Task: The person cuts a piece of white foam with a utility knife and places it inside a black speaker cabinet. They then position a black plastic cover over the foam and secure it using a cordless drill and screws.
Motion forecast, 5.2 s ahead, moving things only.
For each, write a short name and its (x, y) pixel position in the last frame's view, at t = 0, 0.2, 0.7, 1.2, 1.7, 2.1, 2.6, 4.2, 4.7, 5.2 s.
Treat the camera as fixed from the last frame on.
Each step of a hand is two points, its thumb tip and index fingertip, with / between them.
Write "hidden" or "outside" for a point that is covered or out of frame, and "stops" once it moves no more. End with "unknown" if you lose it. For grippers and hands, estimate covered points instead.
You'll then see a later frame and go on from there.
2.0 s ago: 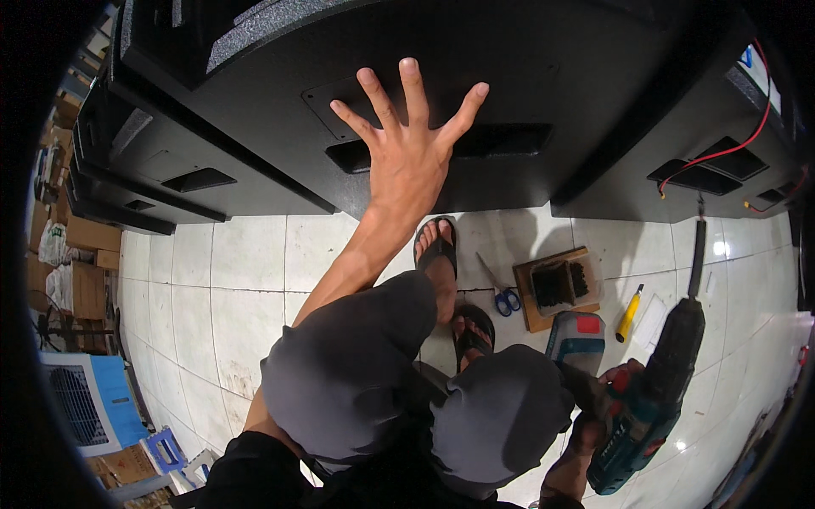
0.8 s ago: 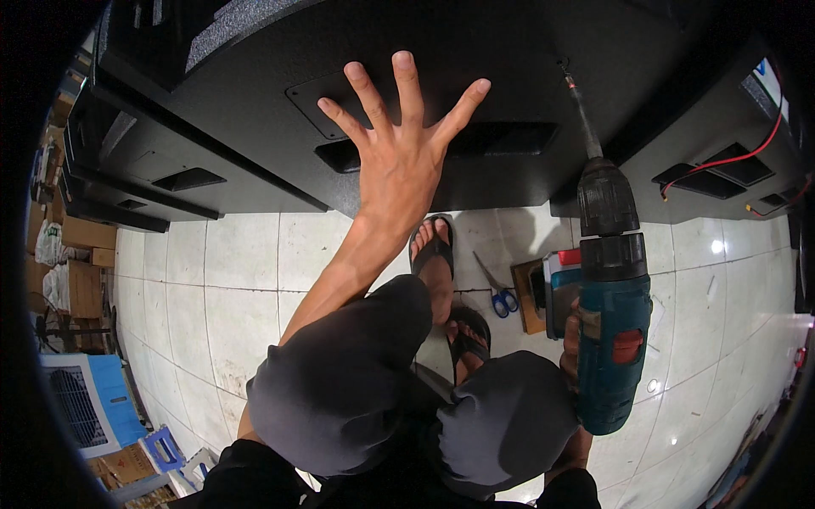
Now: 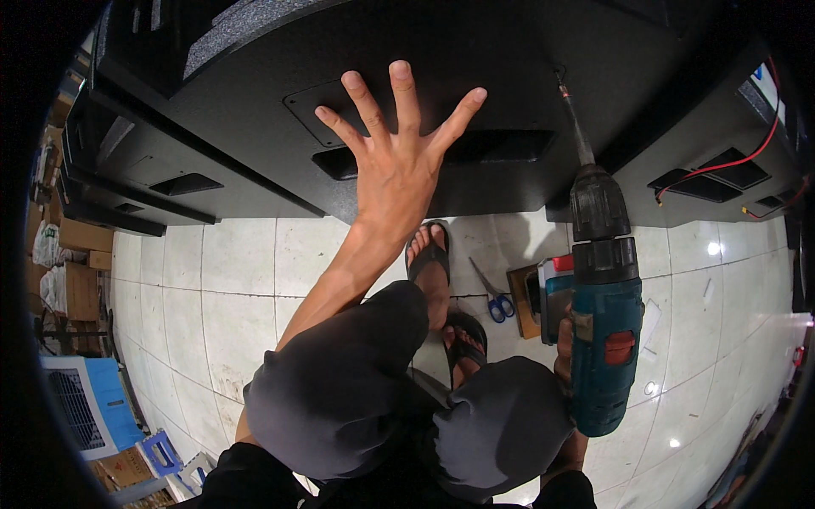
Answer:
teal cordless drill: (605, 309) (602, 310) (618, 318) (622, 316) (621, 304) (620, 300) (618, 286) (595, 341) (673, 433) outside
small black screw: hidden hidden hidden hidden hidden hidden hidden hidden (634, 281) (658, 366)
right hand: (570, 316)/(577, 319) (570, 318)/(577, 321) (576, 322)/(585, 328) (572, 323)/(589, 330) (572, 317)/(590, 324) (579, 306)/(598, 312) (588, 321)/(606, 324) (580, 348)/(583, 349) (649, 448)/(665, 420) outside/(698, 496)

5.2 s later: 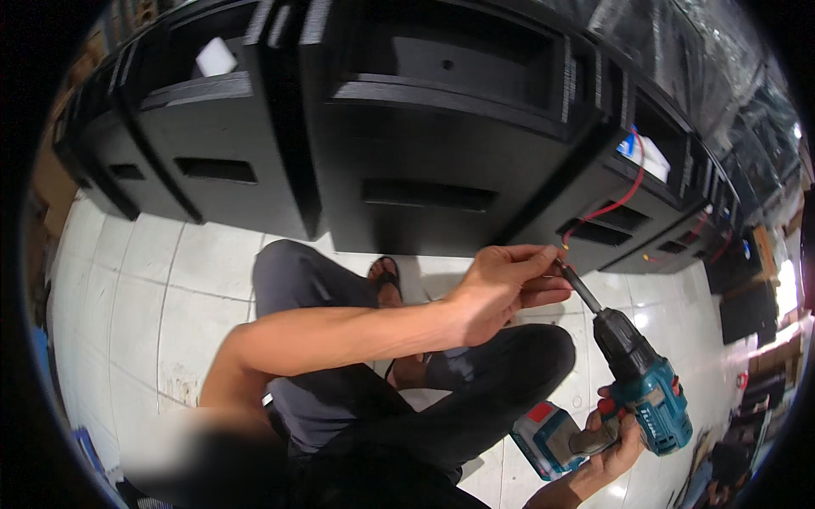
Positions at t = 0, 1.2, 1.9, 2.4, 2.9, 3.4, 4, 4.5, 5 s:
teal cordless drill: (641, 388) (479, 327) (407, 282) (410, 290) (429, 310) (422, 318) (416, 311) (396, 299) (404, 291)
small black screw: (556, 261) (404, 199) (401, 161) (401, 166) (412, 168) (399, 175) (401, 171) (391, 158) (394, 156)
left hand: (550, 247)/(561, 257) (392, 179)/(406, 193) (386, 152)/(403, 158) (388, 156)/(407, 162) (393, 166)/(409, 194) (398, 155)/(405, 179) (400, 155)/(403, 179) (392, 152)/(397, 172) (397, 153)/(404, 173)
right hand: (630, 411)/(642, 379) (458, 343)/(477, 328) (404, 289)/(428, 262) (415, 292)/(431, 267) (418, 318)/(443, 296) (421, 321)/(436, 294) (416, 315)/(430, 286) (411, 301)/(423, 271) (411, 297)/(426, 265)

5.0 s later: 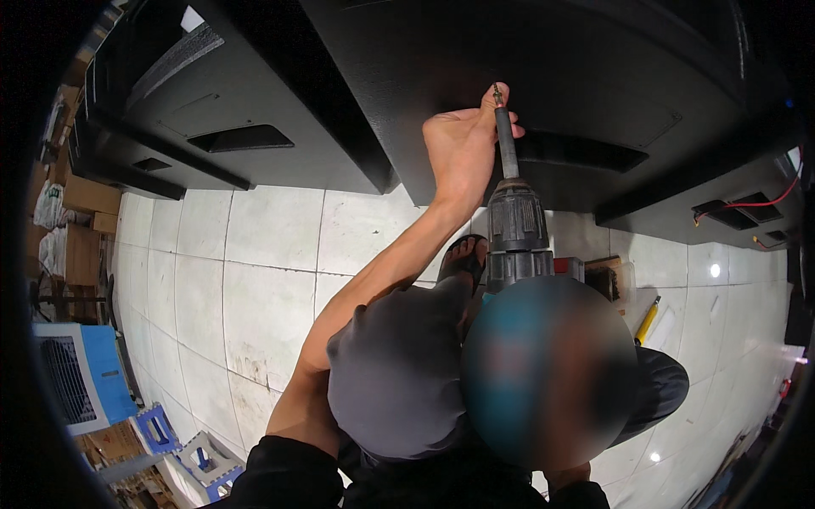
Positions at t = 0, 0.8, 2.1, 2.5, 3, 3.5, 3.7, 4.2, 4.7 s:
teal cordless drill: (517, 318) (527, 310) (531, 310) (532, 299) (532, 290) (502, 302) (533, 336) (547, 366) (551, 361)
small black screw: (497, 90) (487, 78) (481, 76) (479, 74) (482, 74) stops
left hand: (502, 86)/(513, 116) (503, 87)/(521, 118) (507, 93)/(516, 132) (508, 93)/(518, 131) (505, 92)/(517, 134) (499, 118)/(504, 124) (481, 120)/(490, 116) (508, 118)/(531, 137) (547, 173)/(565, 192)
right hand: (525, 321)/(555, 285) (534, 314)/(561, 283) (507, 342)/(544, 312) (500, 334)/(540, 302) (505, 316)/(551, 280) (486, 315)/(526, 274) (504, 358)/(553, 322) (524, 388)/(561, 364) (524, 380)/(564, 353)

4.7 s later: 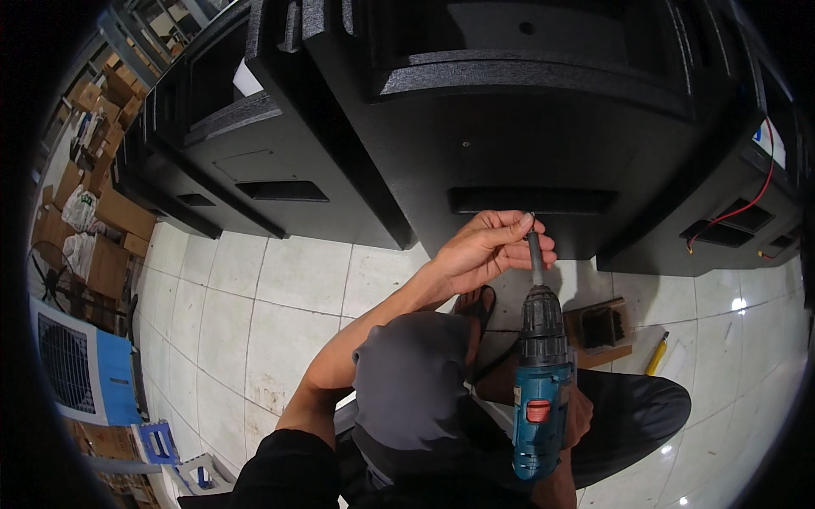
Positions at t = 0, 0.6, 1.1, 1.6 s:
teal cordless drill: (544, 382) (540, 371) (535, 363) (532, 364)
small black screw: (531, 216) (532, 220) (528, 238) (517, 247)
left hand: (524, 216)/(541, 230) (527, 217)/(541, 234) (525, 233)/(532, 251) (504, 233)/(509, 245)
right hand: (520, 399)/(556, 374) (541, 378)/(566, 358) (527, 380)/(557, 355) (512, 387)/(545, 360)

